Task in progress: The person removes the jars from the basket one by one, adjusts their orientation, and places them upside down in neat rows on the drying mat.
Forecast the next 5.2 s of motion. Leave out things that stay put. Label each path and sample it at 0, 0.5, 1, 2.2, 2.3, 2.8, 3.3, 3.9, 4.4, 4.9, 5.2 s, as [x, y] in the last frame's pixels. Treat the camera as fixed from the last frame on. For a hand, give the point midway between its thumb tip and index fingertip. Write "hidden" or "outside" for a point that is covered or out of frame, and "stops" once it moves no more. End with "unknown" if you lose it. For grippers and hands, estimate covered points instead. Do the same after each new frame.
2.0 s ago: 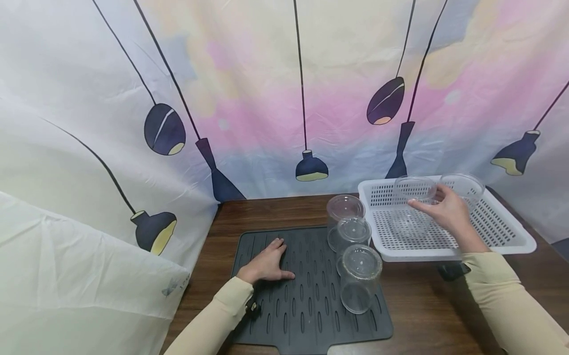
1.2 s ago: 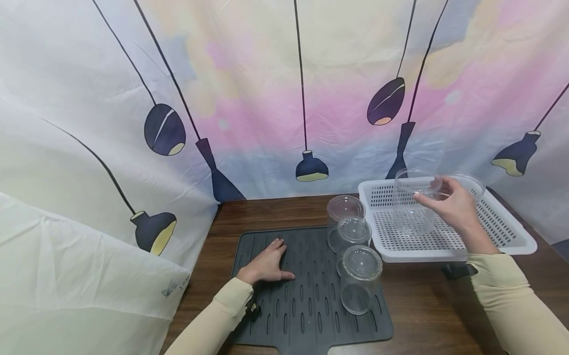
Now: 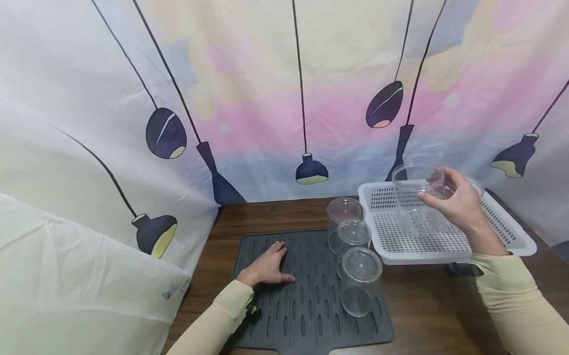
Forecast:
clear plastic jar: [420, 200] [421, 198] [417, 195] [408, 193] [407, 192] [401, 192] [396, 189] [384, 188] [378, 189] [373, 190] [371, 192]
right hand: [422, 182] [420, 181] [413, 180] [402, 183] [400, 184] [395, 185] [389, 187] [377, 186] [370, 188] [365, 190] [362, 191]

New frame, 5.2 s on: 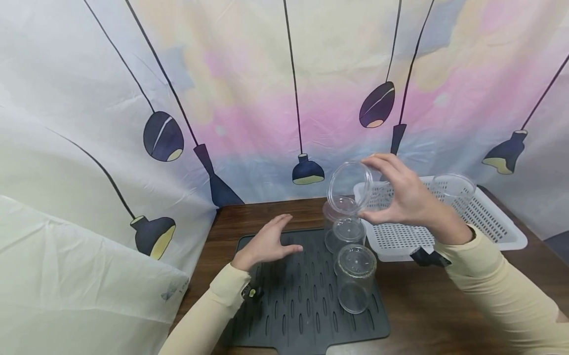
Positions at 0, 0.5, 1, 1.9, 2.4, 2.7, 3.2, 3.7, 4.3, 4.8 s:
clear plastic jar: [364, 189] [360, 191] [357, 194] [350, 197] [344, 198] [341, 199] [337, 199] [336, 200] [337, 198] [339, 196]
left hand: [290, 232] [295, 219] [299, 211] [307, 200] [315, 198] [319, 197] [322, 197] [322, 195] [317, 196] [311, 195]
right hand: [355, 189] [353, 191] [348, 193] [341, 199] [334, 201] [333, 202] [329, 202] [328, 203] [344, 196] [364, 190]

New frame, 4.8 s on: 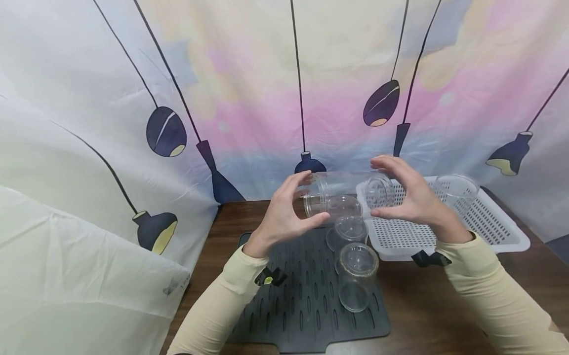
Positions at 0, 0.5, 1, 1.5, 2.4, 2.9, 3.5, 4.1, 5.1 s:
clear plastic jar: [342, 195] [343, 195] [347, 193] [349, 191] [351, 189] [347, 187] [339, 184] [331, 185] [319, 186]
left hand: [314, 193] [312, 192] [311, 192] [309, 192] [296, 207] [289, 218] [283, 230] [279, 245] [276, 259]
right hand: [367, 189] [374, 184] [375, 179] [369, 181] [372, 177] [368, 173] [362, 170] [350, 168] [328, 167]

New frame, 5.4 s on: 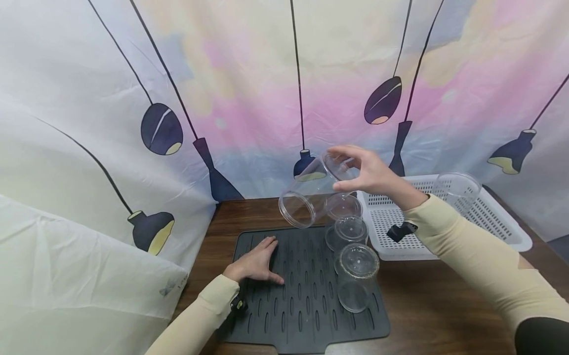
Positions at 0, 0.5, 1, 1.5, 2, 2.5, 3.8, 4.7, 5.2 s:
clear plastic jar: [316, 187] [313, 190] [312, 195] [311, 198] [308, 201] [305, 207] [304, 215] [306, 218] [306, 221]
right hand: [323, 168] [318, 171] [314, 174] [309, 178] [304, 182] [297, 190] [292, 202] [292, 206] [292, 209]

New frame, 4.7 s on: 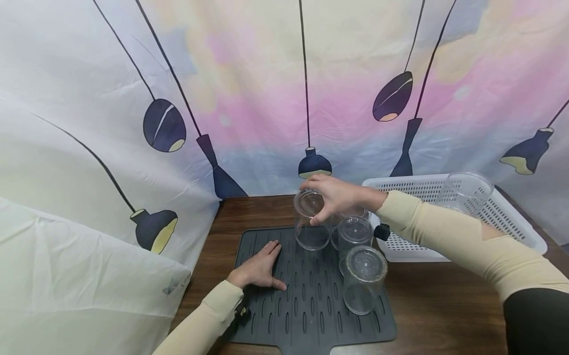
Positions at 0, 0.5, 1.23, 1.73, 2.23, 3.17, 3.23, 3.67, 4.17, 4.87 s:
clear plastic jar: [311, 219] [312, 221] [312, 225] [312, 228] [311, 231] [314, 235] stops
right hand: [297, 206] [297, 209] [298, 214] [296, 216] [296, 220] [297, 224] [297, 224] [296, 224] [296, 221] [304, 203]

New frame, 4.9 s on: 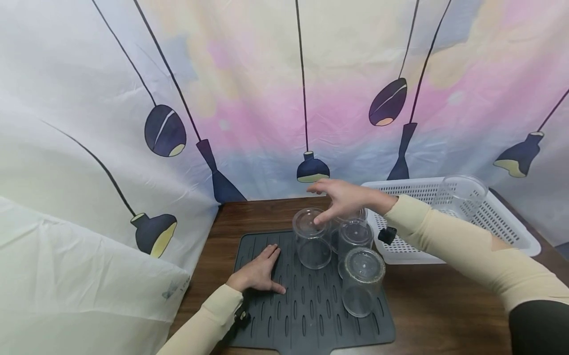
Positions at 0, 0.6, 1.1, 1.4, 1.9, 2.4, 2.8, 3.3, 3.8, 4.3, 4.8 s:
right hand: [302, 206] [320, 188] [358, 170] [386, 162] [414, 155] [439, 154] [449, 159] [457, 167] [464, 175] [466, 184] [467, 188]

